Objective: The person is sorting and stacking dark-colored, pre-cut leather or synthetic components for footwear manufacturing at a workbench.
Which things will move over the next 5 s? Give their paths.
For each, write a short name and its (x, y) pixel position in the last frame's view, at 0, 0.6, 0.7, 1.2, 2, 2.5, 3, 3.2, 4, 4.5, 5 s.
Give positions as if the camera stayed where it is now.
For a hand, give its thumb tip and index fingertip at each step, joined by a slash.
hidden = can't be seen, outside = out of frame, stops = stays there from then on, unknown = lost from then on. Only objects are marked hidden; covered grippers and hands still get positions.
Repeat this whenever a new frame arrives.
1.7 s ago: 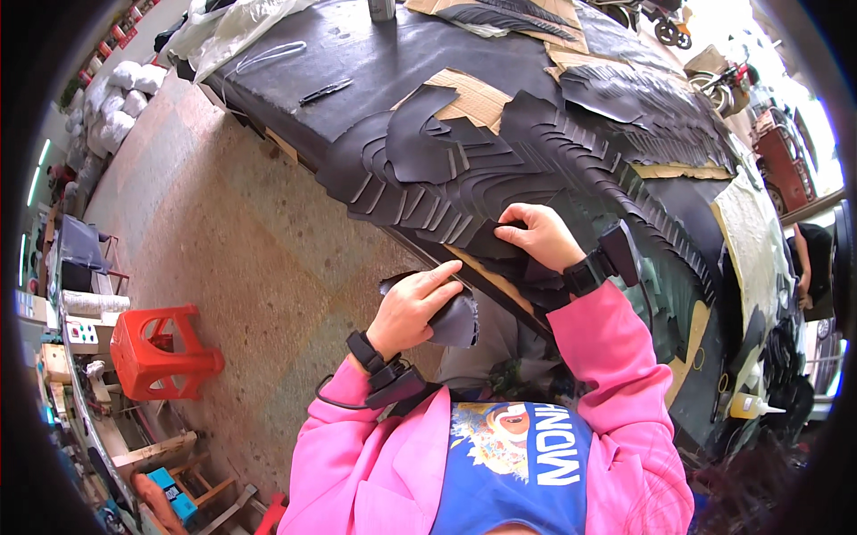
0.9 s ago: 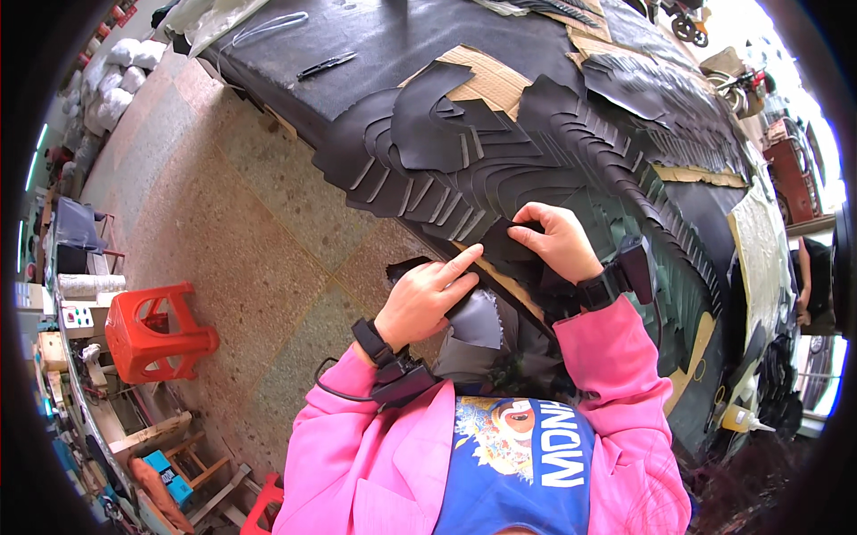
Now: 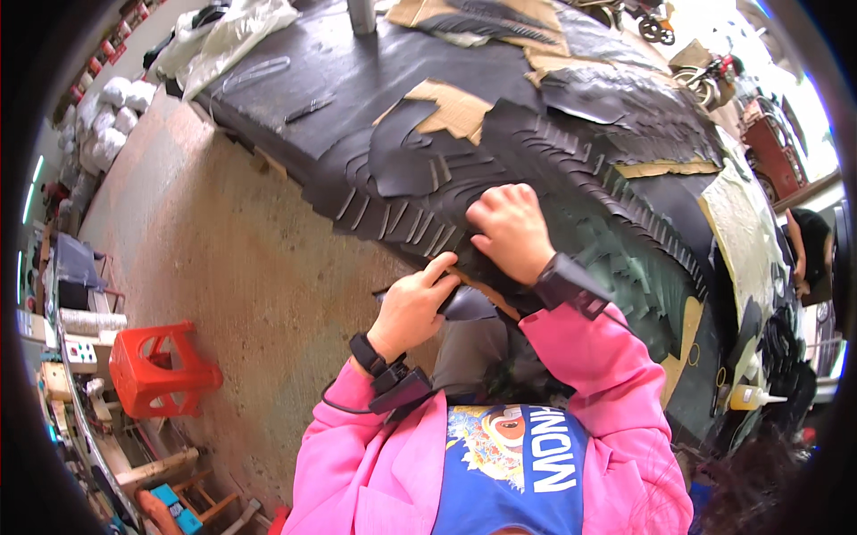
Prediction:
stack of dark leather pieces: (458, 302) (403, 320) (395, 307) (401, 308) (399, 313) (428, 323) (438, 321) (442, 318) (454, 304) (457, 303) (453, 283)
dark leather piece: hidden hidden hidden hidden (438, 268) (466, 244) (463, 249) stops
left hand: (433, 313)/(452, 284) (408, 317)/(408, 291) (417, 309)/(422, 284) (426, 315)/(434, 300) (403, 320)/(411, 306) (421, 333)/(429, 306) (431, 321)/(434, 298) (429, 320)/(440, 291) (434, 314)/(444, 288) (437, 312)/(445, 285) (431, 297)/(452, 274)
right hand: (472, 240)/(477, 226) (438, 308)/(428, 276) (437, 340)/(424, 300) (443, 320)/(421, 289) (459, 261)/(450, 249) (468, 239)/(474, 232) (464, 244)/(469, 234) (464, 244)/(469, 235) (470, 242)/(484, 244) (466, 242)/(481, 238) (461, 239)/(475, 234)

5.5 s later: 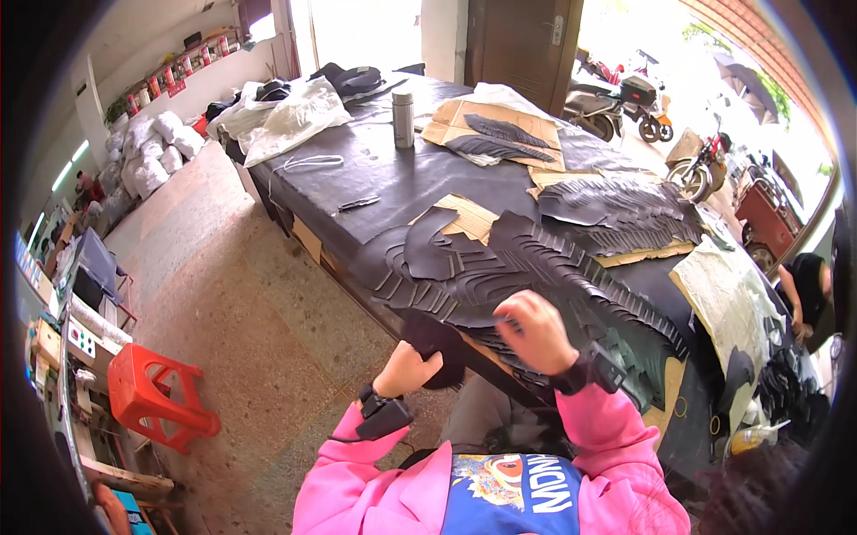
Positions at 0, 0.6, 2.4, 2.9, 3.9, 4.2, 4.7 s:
stack of dark leather pieces: (435, 345) (431, 360) (427, 370) (426, 376) (431, 384) (431, 387) (433, 392)
dark leather piece: hidden hidden hidden hidden (500, 321) (517, 313) (510, 307)
left hand: (443, 354)/(454, 339) (450, 372)/(457, 356) (449, 375)/(451, 365) (449, 382)/(450, 369) (446, 388)/(453, 386) (444, 392)/(450, 385) (447, 398)/(452, 389)
right hand: (501, 327)/(502, 313) (459, 378)/(449, 345) (458, 387)/(444, 362) (459, 384)/(448, 369) (516, 326)/(511, 313) (527, 315)/(526, 305) (518, 310)/(523, 302)

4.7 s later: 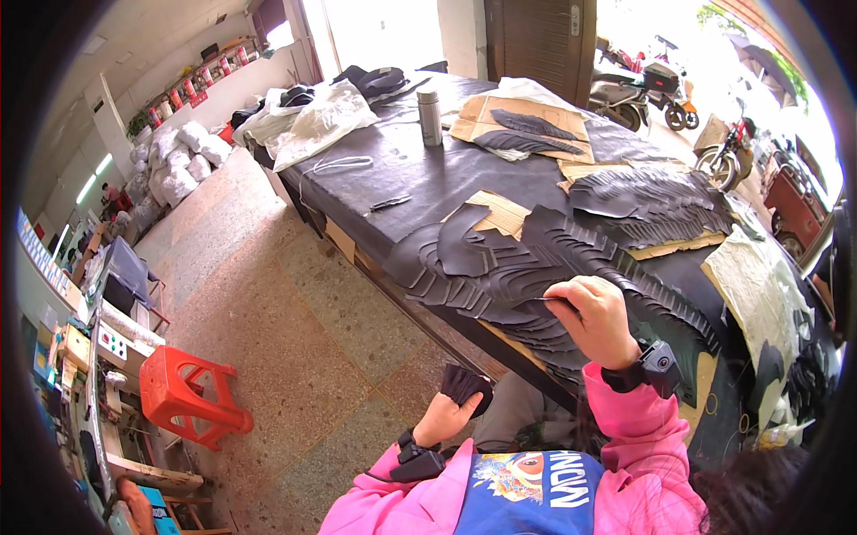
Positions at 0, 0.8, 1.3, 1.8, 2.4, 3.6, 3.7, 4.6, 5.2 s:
stack of dark leather pieces: (466, 388) (464, 394) (462, 394) (462, 389) (457, 371) (460, 383) stops
dark leather piece: (541, 302) (530, 315) (515, 322) (506, 306) (493, 302) (491, 305) (491, 306) hidden hidden
left hand: (480, 394)/(485, 385) (478, 403)/(484, 392) (475, 405)/(481, 390) (473, 401)/(478, 386) (467, 381)/(472, 374) (468, 395)/(473, 388) stops
right hand: (549, 304)/(554, 297) (536, 318)/(543, 309) (521, 319)/(528, 308) (508, 302)/(511, 291) (494, 299)/(496, 290) stops

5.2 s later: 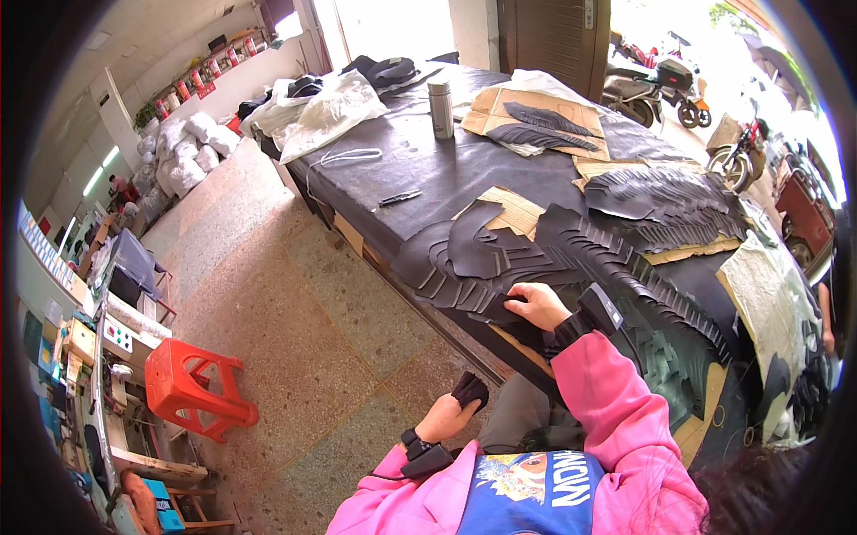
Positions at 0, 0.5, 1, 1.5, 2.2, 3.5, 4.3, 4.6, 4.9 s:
stack of dark leather pieces: (470, 391) (469, 392) (470, 393) (469, 394) (468, 395) (478, 373) (487, 370) (491, 365) (494, 359)

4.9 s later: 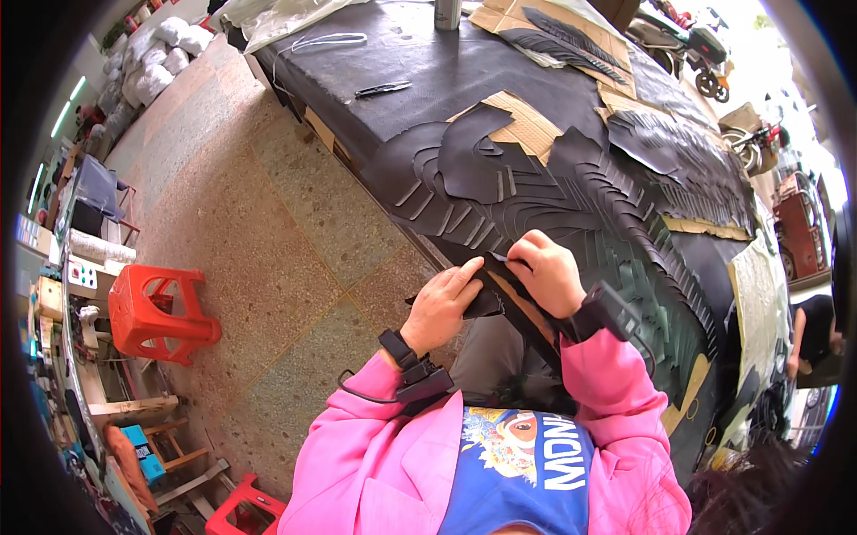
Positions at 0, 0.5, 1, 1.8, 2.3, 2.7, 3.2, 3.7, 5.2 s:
stack of dark leather pieces: (481, 301) (484, 298) (495, 285) (464, 293) (452, 295) (437, 304) (459, 304) (470, 298) (483, 269)
dark leather piece: hidden hidden hidden hidden hidden (513, 226) (497, 243) stops
left hand: (466, 301)/(476, 284) (466, 301)/(478, 279) (473, 290)/(490, 271) (471, 311)/(487, 289) (463, 306)/(473, 288) (438, 315)/(445, 297) (451, 307)/(461, 286) (460, 303)/(470, 278) (464, 280)/(474, 256)
right hand: (508, 263)/(514, 257) (511, 245)/(521, 244) (505, 245)/(517, 239) (482, 322)/(480, 276) (489, 304)/(472, 279) (523, 228)/(523, 210) (498, 240)/(504, 234) (495, 240)/(503, 234) (496, 222)/(510, 221)

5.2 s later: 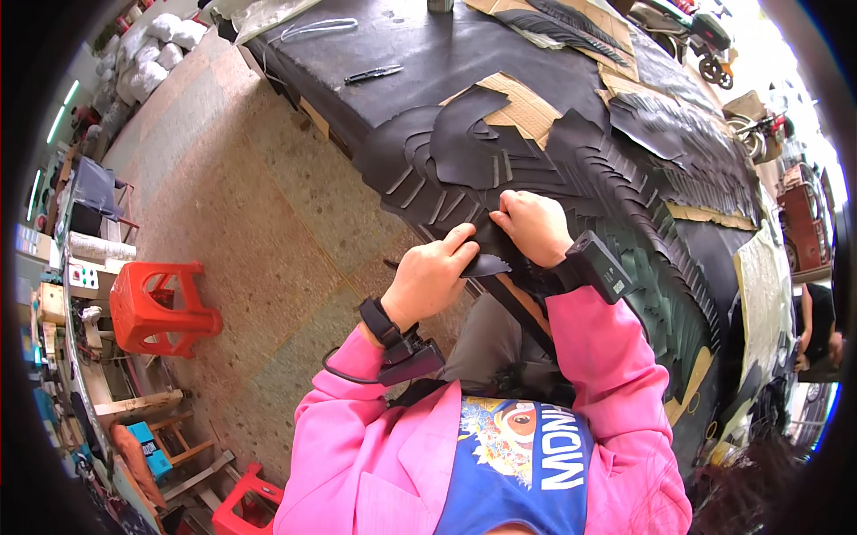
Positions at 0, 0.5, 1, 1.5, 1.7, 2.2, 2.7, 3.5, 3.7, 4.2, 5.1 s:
stack of dark leather pieces: (479, 263) (478, 251) (447, 287) (453, 291) (443, 293) (450, 291) (458, 286) (471, 279) (472, 277) (469, 263) (424, 302)
dark leather piece: (493, 235) (508, 225) hidden hidden hidden hidden hidden hidden hidden hidden hidden
dark leather piece: hidden hidden hidden (470, 287) (508, 222) (484, 227) (483, 231) (484, 235) (483, 233) (493, 232) (494, 221)
left hand: (460, 275)/(470, 250) (463, 262)/(481, 246) (461, 298)/(471, 278) (463, 300)/(471, 283) (441, 303)/(448, 283) (439, 291)/(450, 269) (446, 287)/(457, 265) (449, 283)/(462, 257) (449, 282)/(461, 257) (455, 273)/(466, 260) (425, 309)/(434, 295)
right hand: (493, 214)/(508, 212) (519, 219)/(536, 202) (472, 319)/(471, 281) (497, 286)/(484, 271) (521, 223)/(521, 207) (488, 222)/(494, 215) (486, 224)/(492, 217) (489, 217)/(497, 215) (486, 217)/(496, 212) (490, 220)/(504, 205) (510, 184)/(516, 165)

